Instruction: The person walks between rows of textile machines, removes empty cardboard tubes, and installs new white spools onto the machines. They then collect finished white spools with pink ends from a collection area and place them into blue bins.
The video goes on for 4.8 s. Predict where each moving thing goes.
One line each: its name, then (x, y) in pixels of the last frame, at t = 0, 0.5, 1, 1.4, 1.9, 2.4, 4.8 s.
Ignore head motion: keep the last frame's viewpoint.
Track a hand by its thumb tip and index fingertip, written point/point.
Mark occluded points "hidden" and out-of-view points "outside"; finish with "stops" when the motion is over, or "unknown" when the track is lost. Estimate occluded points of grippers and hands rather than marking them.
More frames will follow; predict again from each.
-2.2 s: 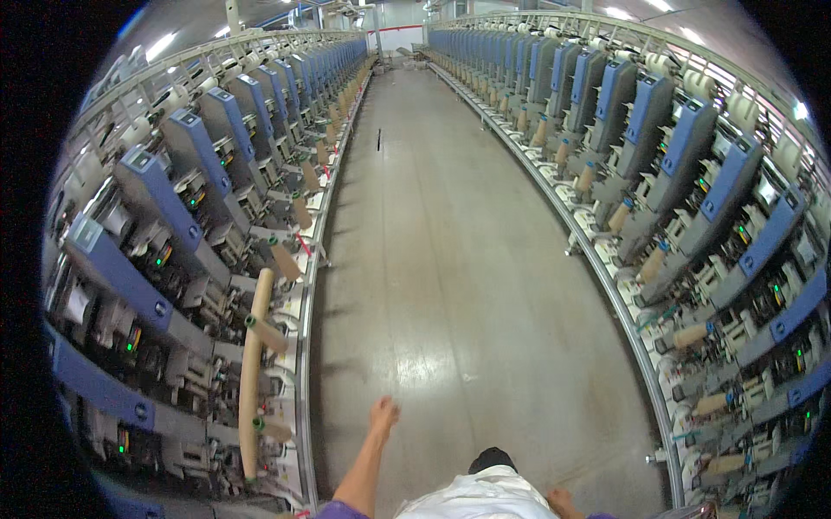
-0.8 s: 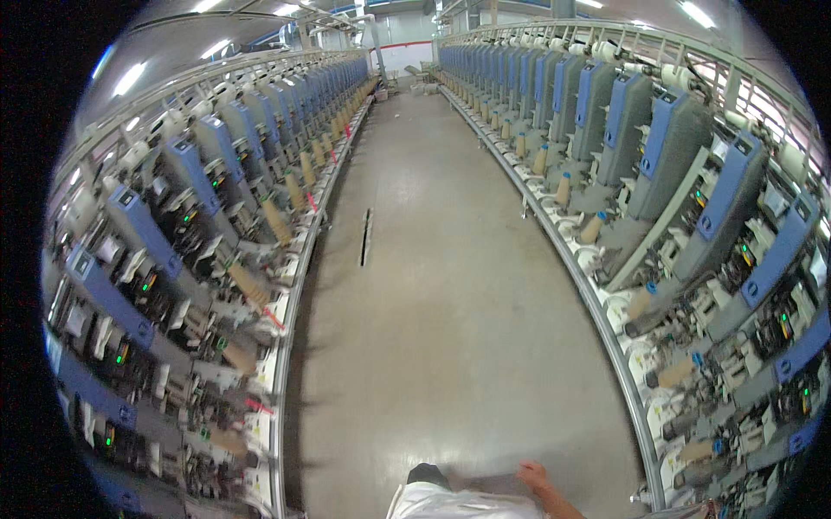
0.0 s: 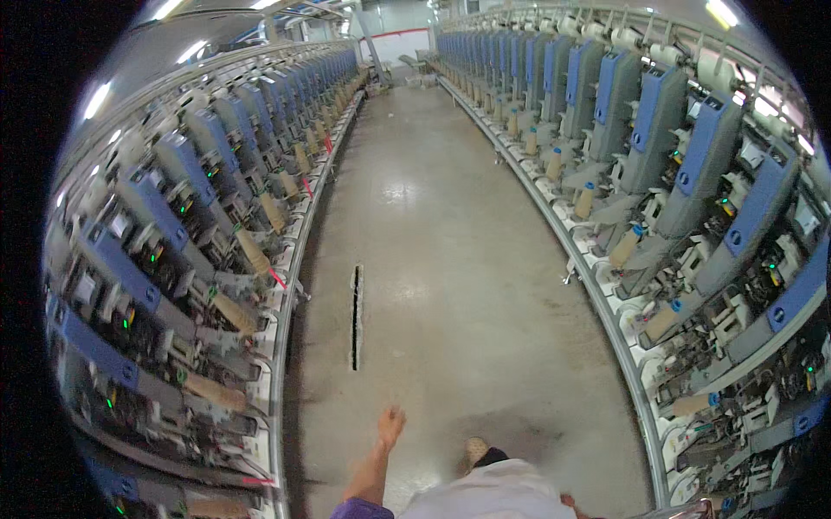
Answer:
left hand: (402, 418)/(401, 415) (345, 385)/(347, 387) (384, 228)/(385, 232) (355, 244)/(357, 248) (395, 137)/(396, 140) (388, 148)/(388, 149) (468, 84)/(469, 86)
right hand: (550, 495)/(553, 495) (502, 329)/(503, 330) (489, 268)/(490, 271) (453, 194)/(454, 195) (466, 181)/(468, 185) (457, 111)/(458, 113) (496, 71)/(497, 71)

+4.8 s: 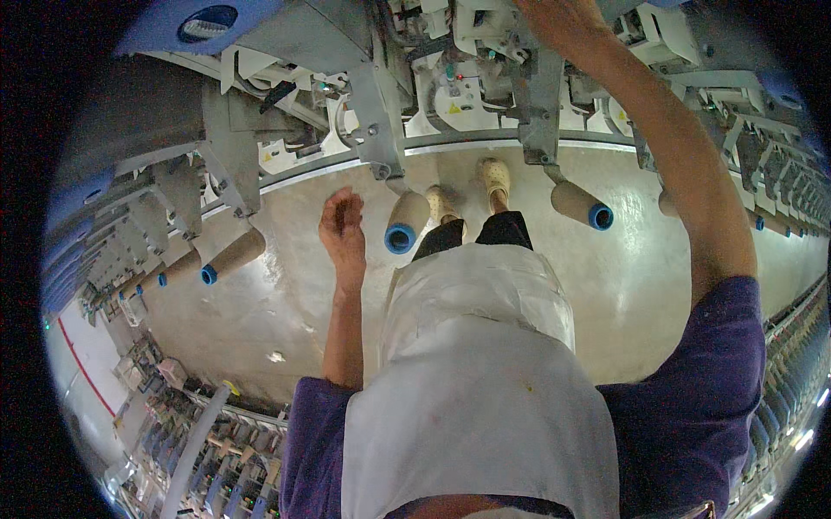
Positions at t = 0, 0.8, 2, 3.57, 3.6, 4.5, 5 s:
cardboard cone tube with blue tip: hidden hidden hidden outside outside (354, 18) (382, 18)
left hand: (357, 198)/(354, 187) (386, 161)/(387, 151) outside (303, 61)/(206, 2) (294, 78)/(204, 14) (270, 35)/outside (281, 5)/outside
right hand: outside outside/(520, 3) unknown

